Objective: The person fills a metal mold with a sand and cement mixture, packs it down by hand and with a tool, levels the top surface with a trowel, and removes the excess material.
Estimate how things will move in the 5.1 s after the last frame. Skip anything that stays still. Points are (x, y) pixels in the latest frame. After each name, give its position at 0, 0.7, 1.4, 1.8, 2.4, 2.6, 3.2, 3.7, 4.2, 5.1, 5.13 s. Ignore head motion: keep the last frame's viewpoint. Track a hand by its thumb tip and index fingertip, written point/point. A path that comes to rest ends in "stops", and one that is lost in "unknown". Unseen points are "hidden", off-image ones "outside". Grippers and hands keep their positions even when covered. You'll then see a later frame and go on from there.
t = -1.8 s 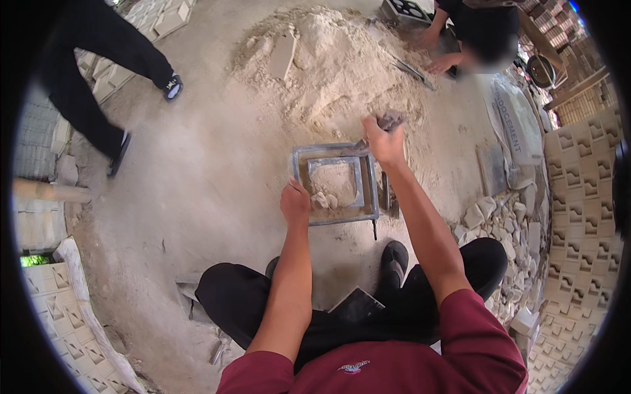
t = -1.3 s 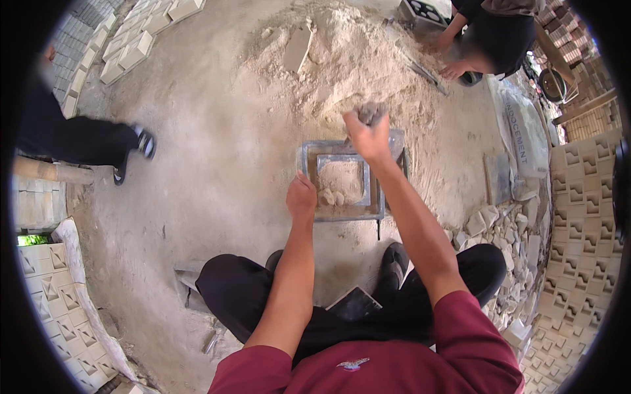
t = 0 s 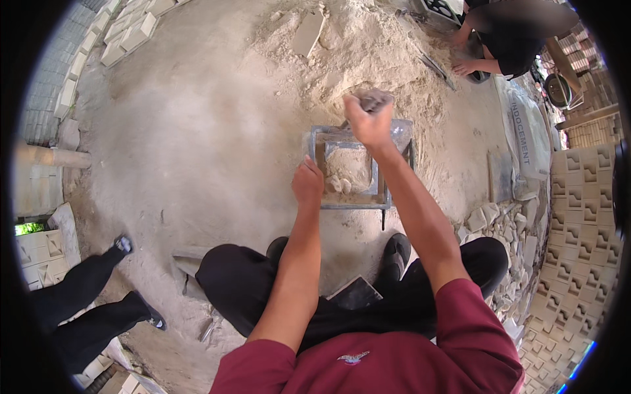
metal tamping bar with flat head: (365, 108) (406, 122) (442, 135) (443, 131) (426, 131) (429, 133) (423, 131) (421, 131) (420, 150) (426, 161) (427, 160)
right hand: (350, 103)/(361, 121) (387, 112)/(401, 130) (448, 103)/(437, 125) (449, 100)/(437, 123) (420, 102)/(416, 117) (418, 108)/(415, 123) (416, 103)/(415, 120) (417, 103)/(415, 123) (414, 123)/(411, 139) (425, 134)/(421, 152) (426, 132)/(422, 151)

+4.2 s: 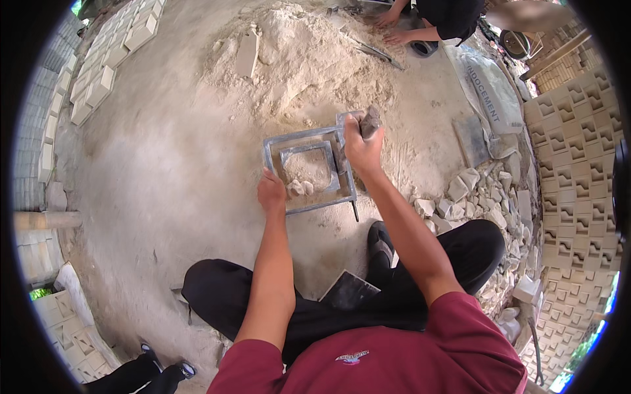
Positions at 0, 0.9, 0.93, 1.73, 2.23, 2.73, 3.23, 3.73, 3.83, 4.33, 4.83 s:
metal tamping bar with flat head: (362, 134) (372, 143) (372, 141) (368, 140) (378, 166) (377, 170) (370, 153) (358, 116) (348, 115) (355, 119) (365, 156)
left hand: (267, 170)/(273, 180) (270, 176)/(274, 185) (270, 178)/(275, 187) (260, 185)/(267, 200) stops
right hand: (350, 111)/(351, 126) (362, 118)/(363, 136) (363, 115)/(364, 134) (350, 122)/(353, 140) (372, 144)/(374, 164) (368, 152)/(372, 172) (359, 132)/(362, 150) (352, 96)/(354, 112) (337, 100)/(341, 114) (340, 103)/(345, 121) (355, 139)/(361, 158)

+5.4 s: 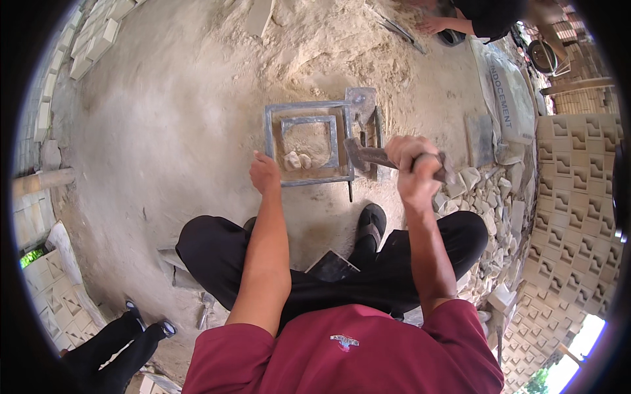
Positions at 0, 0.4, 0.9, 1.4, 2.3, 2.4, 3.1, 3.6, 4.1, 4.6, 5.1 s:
metal tamping bar with flat head: (392, 160) (379, 173) (359, 178) (329, 178) (293, 169) (291, 170) (327, 175) (342, 169) (350, 173) (339, 177) (358, 173)
left hand: (256, 151)/(263, 165) (256, 150)/(262, 164) (258, 148)/(266, 162) (255, 146)/(266, 157) (243, 152)/(269, 141) (244, 153)/(271, 140) (251, 145)/(268, 152) (252, 143)/(267, 150) (261, 143)/(267, 148) stops
right hand: (433, 159)/(399, 162) (402, 194)/(359, 177) (344, 159)/(353, 180) (310, 168)/(322, 185) (266, 155)/(275, 174) (264, 159)/(275, 177) (307, 161)/(315, 181) (320, 156)/(330, 176) (327, 158)/(341, 179) (314, 167)/(325, 186) (335, 163)/(346, 182)

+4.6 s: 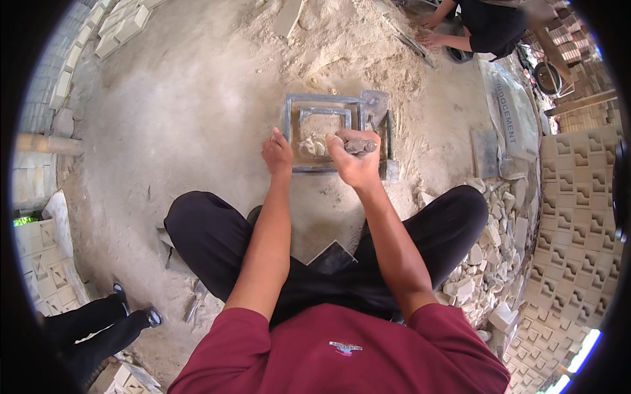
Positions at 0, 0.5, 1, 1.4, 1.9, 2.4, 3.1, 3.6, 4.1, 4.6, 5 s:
metal tamping bar with flat head: (353, 148) (371, 148) (381, 151) (375, 148) (343, 141) (322, 150) (303, 121) (305, 116) (304, 86) (308, 73) (306, 73)
left hand: (276, 130)/(280, 138) (273, 130)/(279, 139) (274, 129)/(279, 138) (275, 130)/(280, 140) (270, 131)/(281, 140) (262, 137)/(284, 142) (262, 138)/(285, 143) (263, 135)/(285, 141) (276, 132)/(289, 147) stops
right hand: (330, 136)/(339, 156) (350, 137)/(359, 156) (367, 134)/(369, 152) (362, 131)/(365, 151) (325, 131)/(333, 148) (300, 135)/(314, 155) (305, 84)/(303, 107) (303, 87)/(305, 105) (297, 66)/(302, 77) (304, 49)/(308, 65) (307, 46)/(307, 65)

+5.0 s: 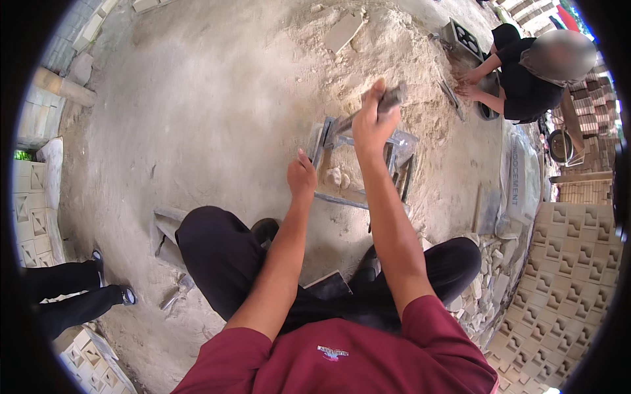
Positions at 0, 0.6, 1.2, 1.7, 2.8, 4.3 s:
metal tamping bar with flat head: (367, 112) (377, 128) (373, 151) (369, 182) (370, 142) (369, 149)
left hand: (304, 150)/(309, 167) (301, 148)/(308, 161) (290, 152)/(304, 161) stops
right hand: (376, 85)/(369, 103) (403, 98)/(392, 112) (393, 127)/(386, 139) (391, 160)/(384, 178) (388, 118)/(382, 133) (371, 121)/(364, 135)

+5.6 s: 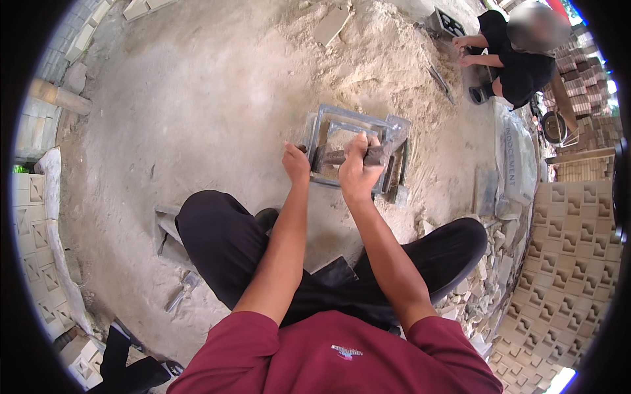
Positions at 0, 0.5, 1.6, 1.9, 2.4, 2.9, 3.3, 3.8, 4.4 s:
metal tamping bar with flat head: (355, 156) (361, 100) (385, 100) (422, 154) (428, 167) (440, 174) (407, 185) stops
left hand: (287, 141)/(303, 150) (298, 140)/(305, 153) (301, 132)/(302, 142) (397, 135)/(391, 124) (443, 161)/(437, 166) (451, 155)/(443, 159) (380, 123)/(375, 120) (372, 140)/(370, 131) (315, 125)/(308, 128)
right hand: (360, 132)/(355, 148) (360, 78)/(357, 95) (412, 62)/(410, 76) (449, 95)/(437, 121) (480, 144)/(458, 143) (434, 178)/(428, 184) (407, 191)/(411, 197) (408, 184)/(415, 187) (382, 168)/(389, 167)

